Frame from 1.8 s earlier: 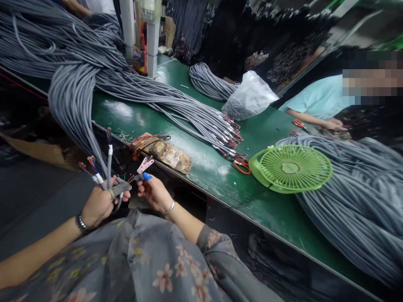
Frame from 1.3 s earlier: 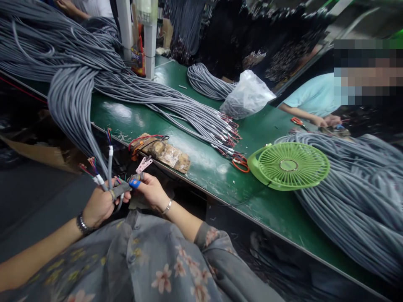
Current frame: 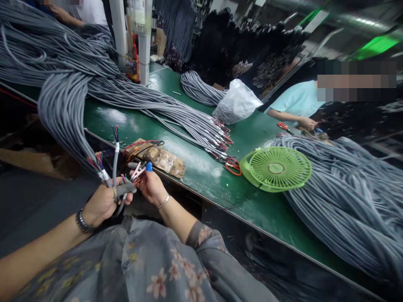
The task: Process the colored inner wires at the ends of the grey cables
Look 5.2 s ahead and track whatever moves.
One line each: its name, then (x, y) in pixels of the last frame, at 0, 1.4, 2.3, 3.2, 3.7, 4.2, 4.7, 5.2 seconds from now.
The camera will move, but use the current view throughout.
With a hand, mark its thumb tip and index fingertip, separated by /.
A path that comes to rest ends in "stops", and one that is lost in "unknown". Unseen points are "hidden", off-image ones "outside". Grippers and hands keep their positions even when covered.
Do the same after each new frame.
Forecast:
bunch of grey cables with colored wire ends: (105, 177) (101, 178) (95, 187) (102, 186) (95, 190) (98, 185) (101, 185) (98, 188)
single grey cable with white sleeve: (117, 150) (111, 151) (104, 155) (108, 156) (101, 158) (103, 155) (106, 154) (103, 157)
left hand: (138, 187)/(132, 191) (134, 187)/(125, 191) (135, 189)/(126, 190) (138, 186)/(129, 188) (131, 190)/(122, 191) (134, 184)/(126, 186) (137, 182)/(125, 185) (133, 187)/(123, 188)

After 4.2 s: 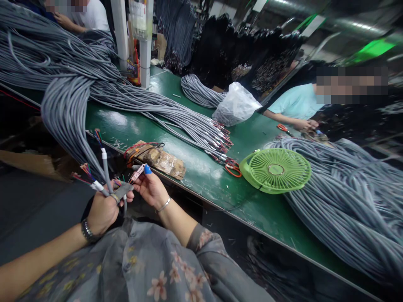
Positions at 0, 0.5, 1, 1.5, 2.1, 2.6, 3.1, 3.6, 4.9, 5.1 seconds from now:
bunch of grey cables with colored wire ends: (99, 186) (102, 186) (99, 189) (98, 194) (87, 195) (94, 179) (91, 183) (88, 189) outside (20, 215)
single grey cable with white sleeve: (104, 156) (107, 155) (105, 158) (105, 163) (93, 164) (97, 152) (96, 155) (95, 162) (171, 195) (136, 204)
left hand: (135, 185)/(127, 187) (137, 183)/(126, 186) (133, 188)/(123, 189) (131, 191)/(121, 193) (128, 202)/(124, 195) (128, 190)/(124, 184) (125, 195)/(121, 188) (122, 195)/(120, 189) (33, 219)/(38, 240) (76, 213)/(85, 209)
right hand: (138, 159)/(135, 171) (141, 158)/(135, 175) (143, 158)/(135, 174) (122, 186)/(130, 188) (138, 169)/(137, 179) (138, 157)/(133, 169) (148, 161)/(139, 177) (163, 222)/(163, 225) (165, 200)/(158, 200) (130, 210)/(131, 215)

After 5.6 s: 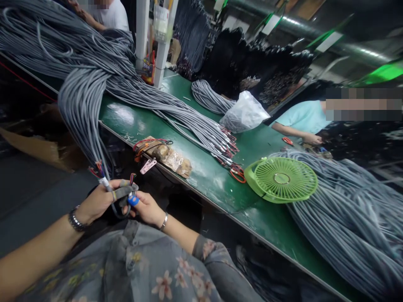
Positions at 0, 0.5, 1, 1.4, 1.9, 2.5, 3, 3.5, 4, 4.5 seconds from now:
bunch of grey cables with colored wire ends: (105, 183) (105, 181) (113, 196) (116, 190) (102, 184) (111, 188) (107, 185) (108, 187) (100, 183) (99, 180)
single grey cable with white sleeve: (131, 193) (130, 195) (128, 197) (131, 197) (124, 194) (127, 196) (125, 194) (127, 193) (121, 192) (121, 190)
left hand: (135, 192)/(134, 195) (132, 191)/(135, 195) (134, 198)/(126, 206) (138, 203)/(130, 210) (136, 190)/(127, 196) (136, 195)/(130, 204) (136, 192)/(127, 200) (138, 194)/(128, 199) (134, 187)/(125, 192) (133, 188)/(125, 189)
right hand: (129, 199)/(126, 209) (131, 199)/(123, 210) (118, 191)/(135, 193) (123, 194)/(133, 197) (124, 188)/(136, 192) (124, 185)/(135, 188) (125, 184)/(132, 186) (122, 181)/(133, 187) (120, 183)/(134, 188) (127, 186)/(138, 194)

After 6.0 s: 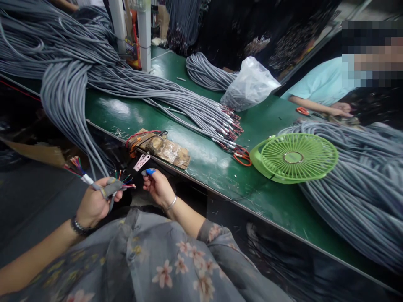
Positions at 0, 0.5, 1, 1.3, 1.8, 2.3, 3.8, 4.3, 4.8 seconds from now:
bunch of grey cables with colored wire ends: (89, 180) (110, 160) (113, 162) (105, 168) (103, 169) (102, 174) (95, 178) (99, 174) (99, 176)
single grey cable with white sleeve: (116, 187) (124, 179) (126, 180) (123, 187) (125, 182) (125, 186) (123, 186) (126, 180) (125, 181)
left hand: (126, 185)/(119, 188) (138, 179)/(131, 183) (138, 179)/(131, 184) (134, 186)/(127, 191) (138, 179)/(131, 184) (138, 182)/(130, 189) (135, 183)/(126, 187) (136, 176)/(128, 178) (137, 177)/(128, 182)
right hand: (141, 167)/(146, 174) (140, 148)/(138, 165) (140, 147)/(137, 162) (145, 147)/(140, 164) (140, 147)/(136, 161) (147, 145)/(139, 162) (144, 147)/(138, 161) (142, 149)/(140, 165) (145, 146)/(135, 161)

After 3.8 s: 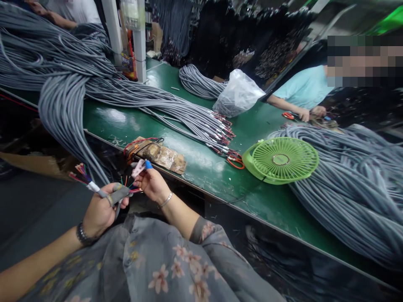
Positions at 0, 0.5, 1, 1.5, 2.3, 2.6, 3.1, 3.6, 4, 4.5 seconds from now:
bunch of grey cables with colored wire ends: (94, 187) (98, 183) (97, 184) (91, 185) (96, 186) (98, 192) (110, 188) (110, 193) (99, 195) (95, 194)
left hand: (134, 190)/(125, 195) (135, 183)/(127, 185) (135, 185)/(127, 190) (130, 186)/(122, 188) (132, 185)/(123, 190) (132, 191)/(123, 197) (136, 199)/(130, 203) (140, 202)/(125, 210) (133, 197)/(125, 206) (130, 192)/(124, 199)
right hand: (142, 154)/(136, 168) (140, 157)/(138, 173) (143, 153)/(133, 168) (138, 157)/(136, 170) (139, 157)/(132, 173) (125, 185)/(132, 187) (124, 188)/(130, 191) (120, 194)/(131, 194) (118, 188)/(132, 191) (121, 187)/(134, 191)

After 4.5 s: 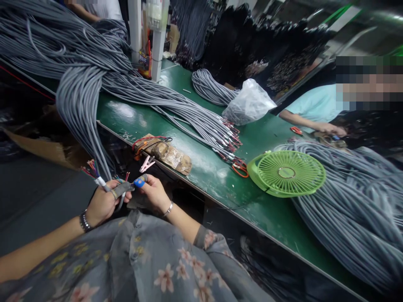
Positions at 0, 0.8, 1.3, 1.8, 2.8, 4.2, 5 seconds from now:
bunch of grey cables with colored wire ends: (101, 183) (104, 184) (102, 183) (105, 186) (114, 167) (102, 178) (109, 174)
single grey cable with white sleeve: (125, 189) (126, 190) (125, 190) (125, 190) (132, 182) (128, 185) (132, 181)
left hand: (135, 185)/(127, 191) (135, 189)/(129, 195) (135, 187)/(128, 193) (136, 186)/(128, 195) (145, 181)/(135, 186) (139, 183)/(131, 185) (142, 179)/(135, 182)
right hand: (127, 179)/(137, 185) (125, 177)/(133, 183) (135, 174)/(137, 181) (123, 179)/(135, 185) (146, 148)/(140, 161) (147, 150)/(141, 164) (146, 150)/(141, 161)

